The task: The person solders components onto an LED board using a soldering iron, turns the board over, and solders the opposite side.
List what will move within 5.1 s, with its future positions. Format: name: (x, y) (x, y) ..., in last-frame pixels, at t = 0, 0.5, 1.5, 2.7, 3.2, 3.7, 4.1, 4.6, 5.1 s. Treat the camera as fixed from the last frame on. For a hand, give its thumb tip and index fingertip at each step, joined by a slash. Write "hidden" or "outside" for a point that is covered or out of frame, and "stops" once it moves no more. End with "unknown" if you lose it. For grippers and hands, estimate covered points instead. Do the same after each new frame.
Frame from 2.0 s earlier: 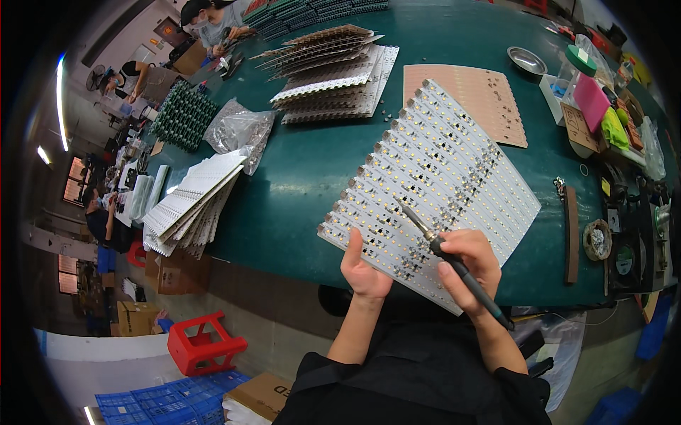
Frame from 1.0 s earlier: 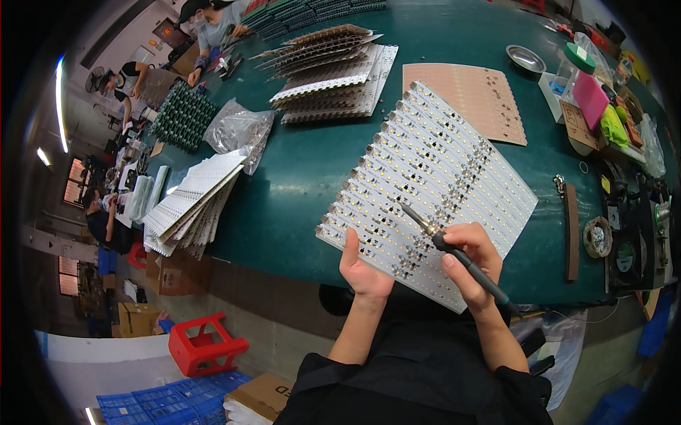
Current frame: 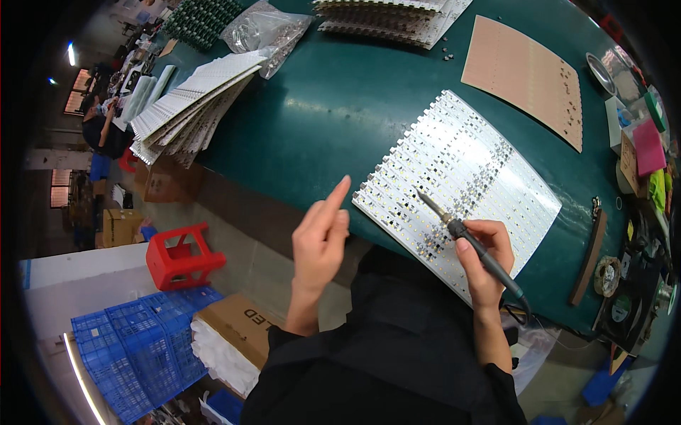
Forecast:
white LED board with pink back: (460, 189) (460, 189) (460, 189) (460, 189) (460, 189) (460, 189) (460, 193) (463, 203) (462, 205)
soldering iron: (468, 239) (452, 249) (453, 242) (469, 227) (464, 226) (488, 219) (489, 227) (466, 248) (463, 249)
left hand: (343, 211)/(341, 181) (387, 212)/(387, 208) (395, 202)/(395, 199) (408, 187)/(404, 182) (411, 186)/(408, 182) (401, 170)/(396, 156) (413, 166)/(403, 147) (422, 183)/(419, 153) (422, 184)/(419, 152)
right hand: (458, 240)/(469, 223) (440, 245)/(449, 235) (441, 238)/(449, 226) (459, 222)/(465, 213) (452, 221)/(459, 211) (475, 215)/(483, 202) (481, 231)/(490, 210) (460, 251)/(462, 235) (457, 251)/(458, 235)

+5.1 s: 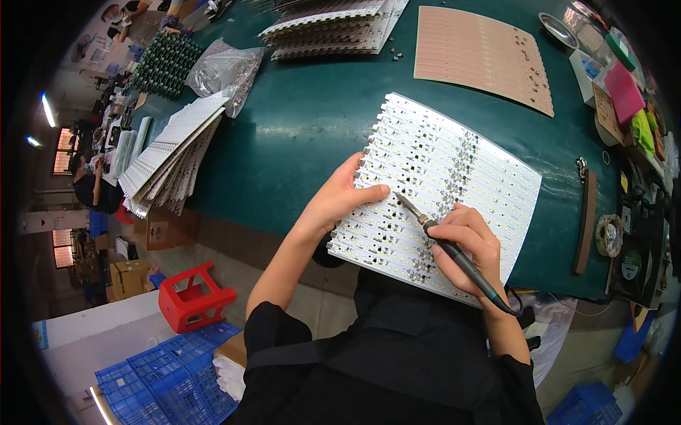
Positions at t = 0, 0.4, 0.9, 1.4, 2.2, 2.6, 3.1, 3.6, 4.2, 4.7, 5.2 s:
white LED board with pink back: (438, 200) (439, 201) (350, 48) (439, 171) (438, 182) (437, 182) (334, 64) (436, 176) (446, 176) stops
soldering iron: (444, 244) (466, 233) (607, 240) (593, 206) (588, 223) (590, 225) (612, 260) (469, 222) (454, 218) stops
left hand: (392, 189)/(386, 158) (390, 191)/(383, 158) (318, 160)/(296, 122) (418, 230)/(444, 180) (405, 234)/(434, 183) (403, 230)/(438, 191) (282, 182)/(270, 148) (377, 184)/(382, 174) stops
right hand: (440, 247)/(434, 231) (455, 244)/(458, 221) (603, 255)/(614, 204) (544, 206)/(572, 196) (517, 237)/(559, 213) (514, 235)/(567, 209) (582, 305)/(610, 229) (460, 230)/(462, 207) (447, 225)/(444, 204) stops

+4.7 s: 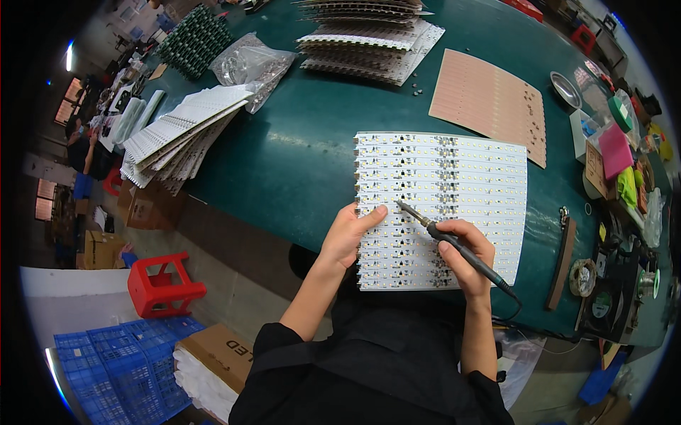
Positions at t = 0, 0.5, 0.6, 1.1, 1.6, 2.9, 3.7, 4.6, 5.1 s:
white LED board with pink back: (442, 209) (440, 209) (440, 209) (323, 133) (292, 106) (175, 120) (181, 122) stops
soldering iron: (447, 240) (447, 240) (449, 242) (580, 229) (566, 217) (548, 159) (515, 253) (535, 302) (518, 284)
pink-backed circuit board: (491, 103) (491, 103) (491, 103) (491, 103) (491, 103) (503, 106) (467, 177) (456, 218) (462, 192)
left hand: (384, 206)/(390, 201) (382, 206)/(387, 200) (381, 206)/(387, 199) (259, 180)/(272, 166) (218, 165)/(224, 148) (130, 155)/(131, 134) (375, 269)/(399, 271) (378, 127)/(378, 123) (383, 102)/(382, 100)
right hand: (441, 246)/(440, 226) (443, 249)/(440, 229) (445, 251)/(444, 230) (587, 214)/(572, 206) (566, 193)/(550, 192) (534, 166)/(542, 161) (499, 260)/(504, 258) (504, 299)/(516, 309) (493, 283)/(507, 288)

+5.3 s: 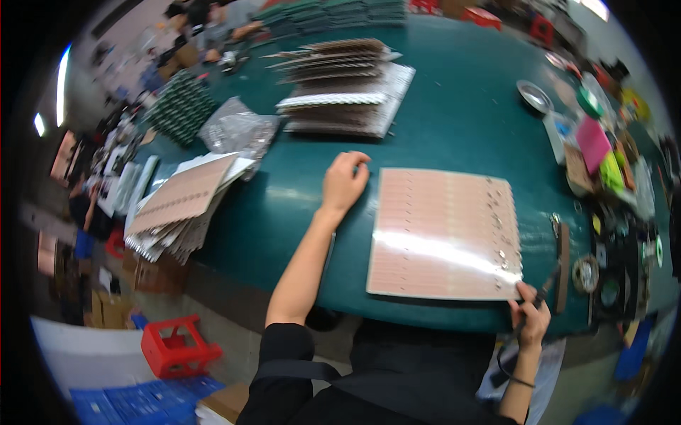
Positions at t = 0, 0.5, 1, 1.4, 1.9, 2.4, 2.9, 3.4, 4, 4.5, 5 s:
soldering iron: (537, 301) (556, 313) (539, 295) (536, 290) (529, 272) (513, 272) (514, 192) (474, 203) (478, 259) (492, 174) (512, 187)
pink-backed circuit board: (445, 234) (445, 234) (445, 234) (445, 234) (445, 234) (439, 243) (438, 238) (427, 252) (423, 254) (424, 245) (424, 248)
left hand: (364, 165)/(364, 160) (382, 190)/(385, 184) (381, 174)/(380, 173) (392, 171)/(389, 172) (370, 159)/(367, 160) (404, 140)/(401, 139) (442, 193)/(440, 169) (437, 207)/(437, 182) (437, 204)/(436, 182) (436, 202)/(436, 179) (437, 210)/(437, 187)
right hand: (512, 299)/(524, 308) (556, 296)/(560, 297) (522, 295)/(526, 301) (518, 296)/(526, 299) (516, 278)/(519, 276) (498, 285)/(505, 282) (505, 219)/(508, 212) (463, 217)/(469, 210) (461, 274)/(476, 269) (486, 186)/(485, 177) (495, 195)/(502, 186)

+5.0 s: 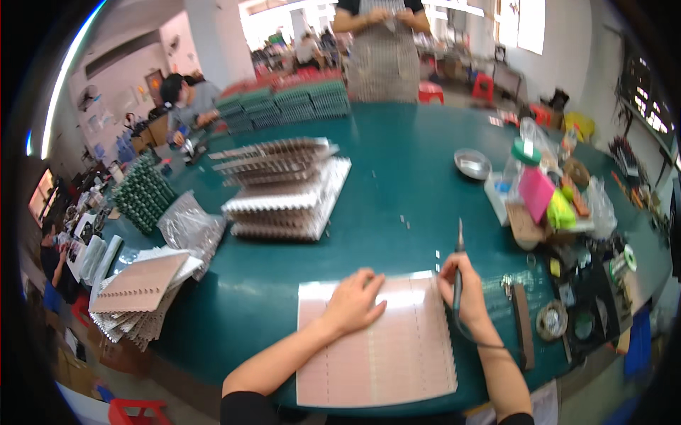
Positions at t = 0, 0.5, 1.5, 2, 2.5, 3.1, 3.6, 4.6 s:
soldering iron: (459, 266) (426, 267) (437, 262) (448, 244) (450, 264) (437, 273) (435, 275) (429, 278)
left hand: (385, 302)/(383, 279) (384, 302)/(385, 283) (386, 298)/(387, 281) (387, 299)/(388, 282) (388, 296)/(392, 280) (410, 282)/(409, 278) (407, 278)/(411, 274) unknown
right hand: (442, 277)/(448, 267) (419, 281)/(418, 272) (430, 270)/(426, 261) (443, 253)/(442, 244) (436, 279)/(437, 268) (421, 288)/(424, 276) (420, 289)/(424, 278) (418, 288)/(418, 279)

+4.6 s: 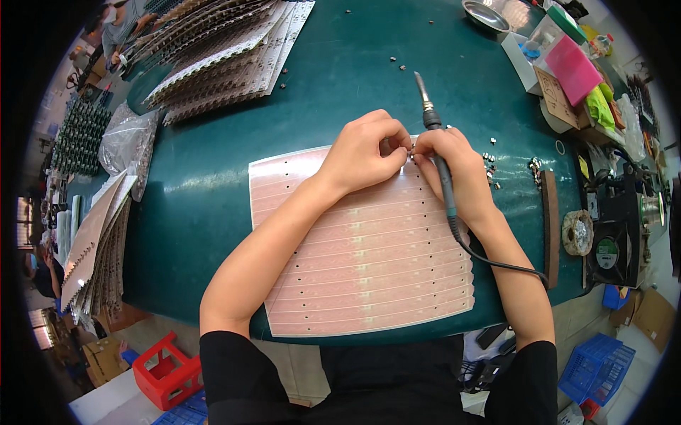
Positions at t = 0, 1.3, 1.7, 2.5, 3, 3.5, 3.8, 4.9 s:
soldering iron: (437, 143) (445, 151) (443, 145) (430, 153) (444, 139) (457, 119) (464, 137) (485, 151)
right hand: (422, 157)/(422, 144) (426, 170)/(429, 153) (426, 163)/(431, 150) (423, 177)/(416, 163) (432, 182)/(426, 158) (452, 127)/(449, 131) (459, 150)/(450, 132) (459, 166)/(467, 152)

